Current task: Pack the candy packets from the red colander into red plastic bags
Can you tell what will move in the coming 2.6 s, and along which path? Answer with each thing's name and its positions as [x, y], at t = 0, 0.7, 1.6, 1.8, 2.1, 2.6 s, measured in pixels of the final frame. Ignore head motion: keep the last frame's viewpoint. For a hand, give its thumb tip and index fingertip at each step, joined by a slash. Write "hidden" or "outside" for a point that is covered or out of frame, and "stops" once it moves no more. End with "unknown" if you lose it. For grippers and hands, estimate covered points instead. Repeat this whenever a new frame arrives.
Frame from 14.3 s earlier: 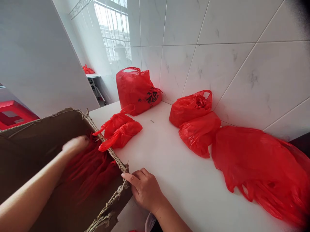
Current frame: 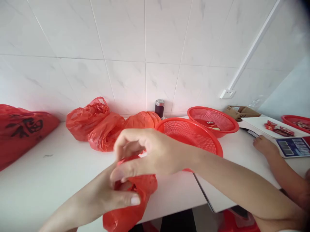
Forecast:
red plastic bag of candy: [130, 203] [127, 189] [128, 194] [129, 190] [128, 185] [135, 186]
left hand: [138, 192]/[142, 162] [133, 177]/[136, 181] unknown
right hand: [106, 182]/[123, 163] [137, 177]/[130, 161] [156, 175]/[156, 180] [150, 173]/[149, 177] [137, 180]/[135, 179] [148, 168]/[147, 171]

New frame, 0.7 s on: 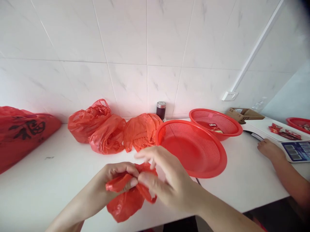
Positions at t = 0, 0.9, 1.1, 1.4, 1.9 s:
red plastic bag of candy: [128, 197] [129, 200] [130, 195] [130, 190] [136, 190]
right hand: [139, 184]/[132, 166] [158, 180]/[158, 184] [152, 178]/[150, 182] [138, 185]/[137, 183] [150, 172]/[148, 175]

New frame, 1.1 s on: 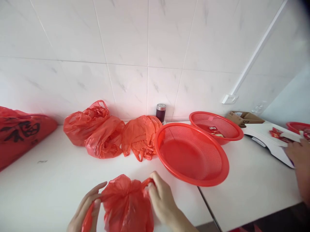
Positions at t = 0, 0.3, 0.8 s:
red plastic bag of candy: [127, 205] [127, 198] [134, 197]
right hand: [150, 185]/[149, 189] [136, 192]/[134, 190] [149, 177]/[147, 181]

